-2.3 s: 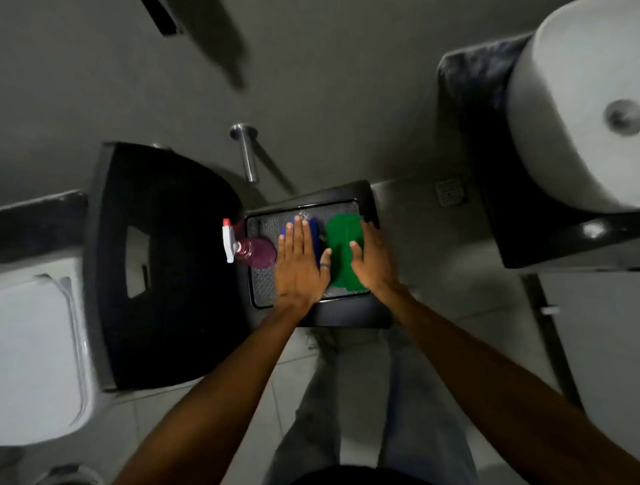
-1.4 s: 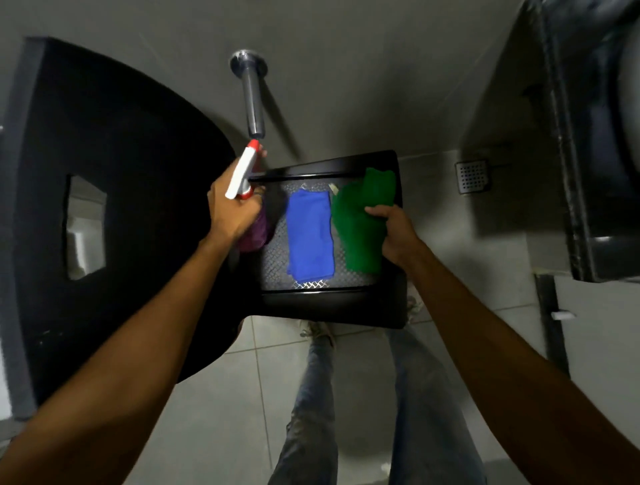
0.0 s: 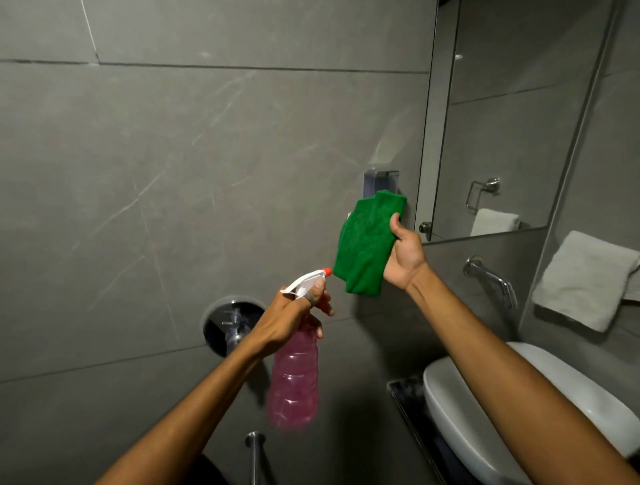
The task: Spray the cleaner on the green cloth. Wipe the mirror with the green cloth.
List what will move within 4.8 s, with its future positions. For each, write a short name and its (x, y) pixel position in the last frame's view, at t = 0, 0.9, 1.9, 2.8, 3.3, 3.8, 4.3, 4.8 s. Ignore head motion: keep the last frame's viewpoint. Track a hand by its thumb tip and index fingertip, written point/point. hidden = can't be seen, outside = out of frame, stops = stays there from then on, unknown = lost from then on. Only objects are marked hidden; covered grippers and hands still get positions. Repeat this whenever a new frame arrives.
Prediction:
pink spray bottle: (296, 360) (289, 367) outside hidden hidden hidden hidden hidden
green cloth: (367, 243) (370, 263) (357, 460) (425, 307) (488, 218) (437, 202) (537, 197) (479, 187)
left hand: (323, 280)/(331, 267) (311, 292)/(317, 275) outside (420, 330)/(423, 323) (453, 144)/(438, 136) (420, 116)/(418, 76) stops
right hand: (392, 214)/(361, 219) (393, 235)/(364, 237) (384, 437)/(356, 434) (463, 298)/(425, 288) (516, 210)/(488, 202) (418, 208)/(424, 186) (527, 191)/(537, 176) (457, 192)/(465, 171)

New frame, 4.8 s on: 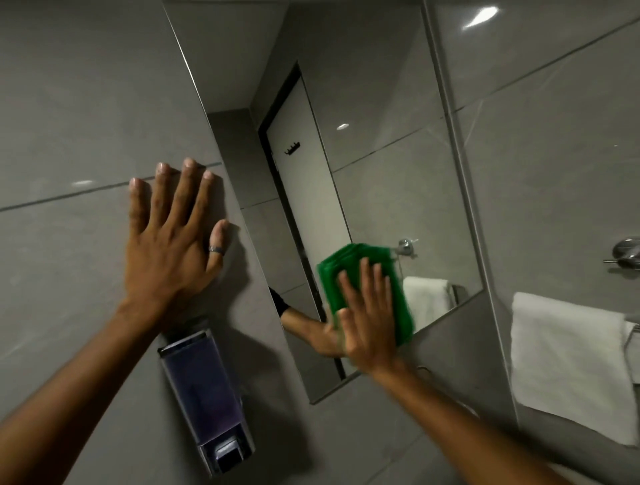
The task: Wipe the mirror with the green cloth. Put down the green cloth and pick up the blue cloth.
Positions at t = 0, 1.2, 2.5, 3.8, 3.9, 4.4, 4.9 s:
green cloth: (366, 292) (411, 202) (405, 55) outside hidden outside outside
left hand: (225, 224)/(201, 170) (208, 191)/(185, 136) (199, 151)/(171, 98) outside outside outside outside
right hand: (342, 303)/(344, 268) (395, 190)/(403, 162) (367, 26)/outside outside outside outside outside

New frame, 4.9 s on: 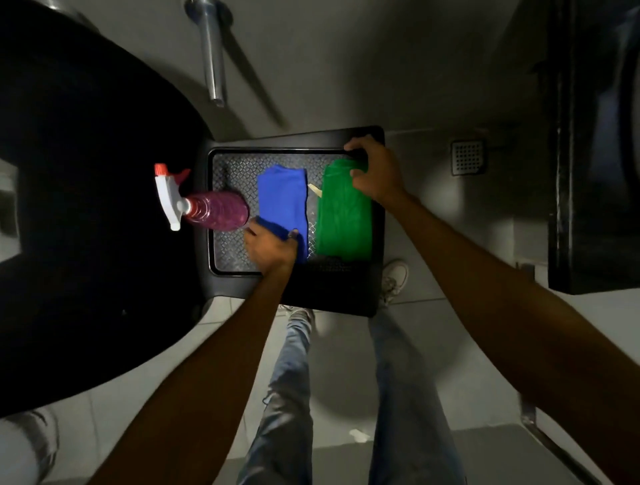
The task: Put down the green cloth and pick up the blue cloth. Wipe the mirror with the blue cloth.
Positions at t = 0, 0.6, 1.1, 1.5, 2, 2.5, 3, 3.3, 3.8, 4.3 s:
green cloth: (344, 212) (429, 232) stops
blue cloth: (283, 210) (312, 168) hidden hidden hidden hidden hidden hidden hidden hidden
left hand: (296, 233)/(256, 226) (323, 172)/(306, 155) unknown
right hand: (357, 177)/(349, 154) (371, 197)/(362, 193) unknown

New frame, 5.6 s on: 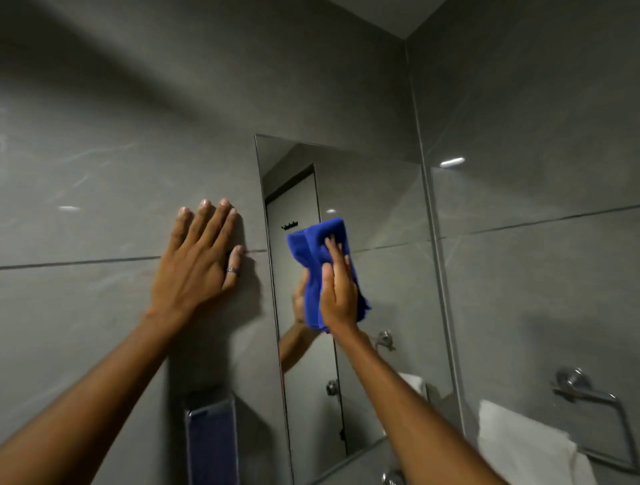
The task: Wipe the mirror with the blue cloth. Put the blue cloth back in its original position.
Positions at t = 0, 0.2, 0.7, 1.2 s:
blue cloth: (326, 274) (322, 342) outside hidden
left hand: (240, 254)/(226, 214) (231, 265)/(228, 237) outside unknown
right hand: (326, 265)/(330, 241) (347, 318)/(331, 300) outside unknown

